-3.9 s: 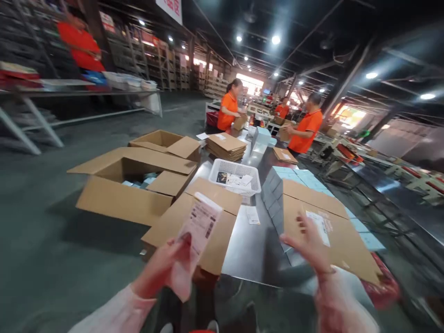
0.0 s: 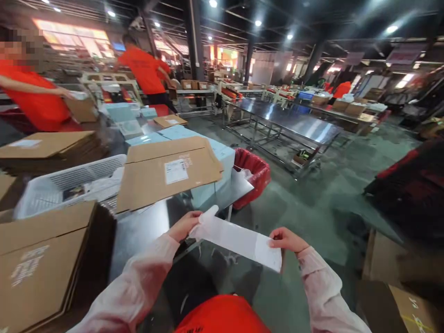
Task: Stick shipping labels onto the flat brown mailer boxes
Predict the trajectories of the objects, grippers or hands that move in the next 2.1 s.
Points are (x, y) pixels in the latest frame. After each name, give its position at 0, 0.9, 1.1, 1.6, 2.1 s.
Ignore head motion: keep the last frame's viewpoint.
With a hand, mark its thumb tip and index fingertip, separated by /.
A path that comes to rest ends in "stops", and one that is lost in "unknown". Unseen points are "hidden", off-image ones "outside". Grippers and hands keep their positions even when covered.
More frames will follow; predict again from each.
strip of shipping labels: (239, 240) (269, 167) (265, 163) (266, 149) (259, 150)
white label backing paper: hidden (247, 163) (246, 162) (251, 158) (247, 147)
right hand: (268, 243)/(269, 245) (272, 163)/(271, 165) (266, 159)/(265, 160) (262, 143)/(263, 145) (256, 141)/(253, 147)

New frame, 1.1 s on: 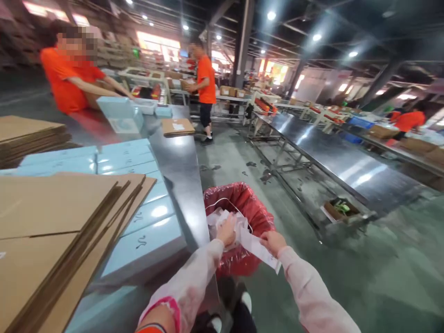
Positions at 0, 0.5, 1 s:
strip of shipping labels: (258, 248) (271, 211) (251, 221)
white label backing paper: (228, 225) (242, 217) (231, 205)
left hand: (236, 234)/(239, 220) (246, 220)/(243, 213) (254, 220)/(251, 220)
right hand: (261, 241)/(259, 242) (268, 197)/(269, 200) (251, 199)/(246, 205)

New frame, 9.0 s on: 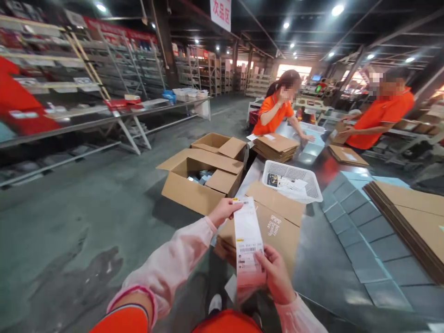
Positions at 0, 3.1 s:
strip of shipping labels: (248, 245) (300, 268)
left hand: (246, 204)/(241, 209) (301, 298)/(292, 278)
right hand: (256, 252)/(253, 247) (303, 284)/(289, 265)

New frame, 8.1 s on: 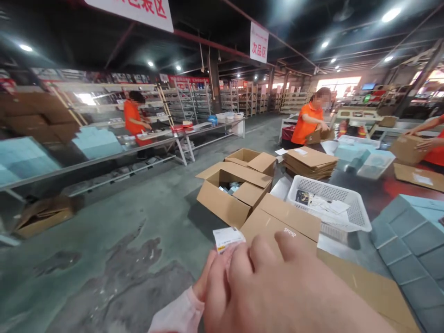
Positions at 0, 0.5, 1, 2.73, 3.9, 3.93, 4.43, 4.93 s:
flat brown mailer box: (281, 225) (281, 225) (281, 225) (375, 314) (346, 286) stops
flat brown mailer box: hidden hidden hidden (274, 248) (274, 248) (274, 248) (283, 252) (364, 315)
strip of shipping labels: hidden (252, 252) (271, 301) (283, 262) (239, 298) (237, 296) (247, 253) hidden
white shipping label: hidden hidden hidden (283, 241) (268, 243) (266, 243) (267, 247) (374, 330)

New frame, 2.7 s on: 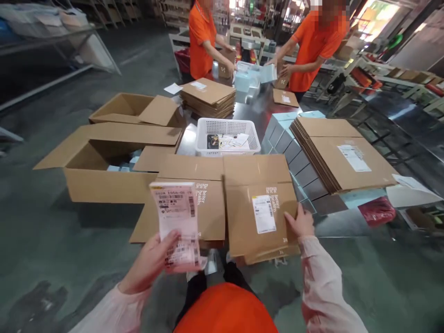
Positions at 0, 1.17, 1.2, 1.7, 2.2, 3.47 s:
flat brown mailer box: (260, 205) (237, 207) (237, 207) (237, 207) (237, 207) hidden
flat brown mailer box: (201, 199) (201, 199) (201, 199) (207, 195) (259, 203) (244, 206)
strip of shipping labels: (178, 227) (151, 280) (145, 283) (151, 232) hidden (138, 285)
white shipping label: (175, 203) (176, 205) (175, 205) (173, 212) (257, 219) (238, 224)
left hand: (183, 230)/(186, 230) (139, 306)/(157, 290) (132, 309)/(151, 292) (142, 201)/(147, 203) unknown
right hand: (275, 208)/(284, 200) (173, 190)/(182, 172) (171, 191)/(179, 174) (202, 216)/(218, 203) (278, 209)/(280, 201) (164, 203)/(172, 184)

